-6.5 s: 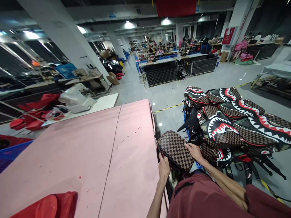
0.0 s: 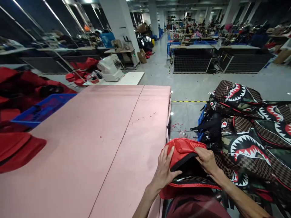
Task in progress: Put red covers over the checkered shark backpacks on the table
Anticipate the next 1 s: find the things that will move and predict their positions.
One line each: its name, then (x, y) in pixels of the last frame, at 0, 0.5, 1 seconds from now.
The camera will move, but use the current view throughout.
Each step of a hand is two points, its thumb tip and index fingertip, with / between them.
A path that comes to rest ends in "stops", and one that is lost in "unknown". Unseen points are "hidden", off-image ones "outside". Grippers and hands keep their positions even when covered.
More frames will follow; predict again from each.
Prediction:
checkered shark backpack with red lining: (186, 168) (186, 141) (184, 131)
left hand: (177, 169)/(172, 146) (175, 131)/(177, 130) (173, 121)/(172, 130)
right hand: (193, 154)/(191, 153) (185, 127)/(190, 134) unknown

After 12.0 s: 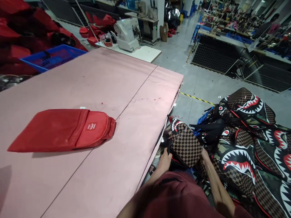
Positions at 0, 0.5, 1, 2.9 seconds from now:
checkered shark backpack with red lining: (183, 144) (181, 145) (179, 143) (175, 147)
left hand: (170, 154)/(171, 150) (185, 150)/(183, 144) unknown

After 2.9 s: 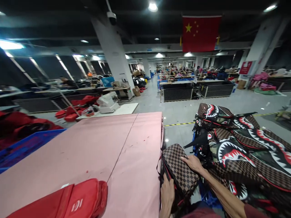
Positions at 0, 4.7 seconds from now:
checkered shark backpack with red lining: (64, 203) (130, 205)
left hand: (169, 179)/(165, 172) outside

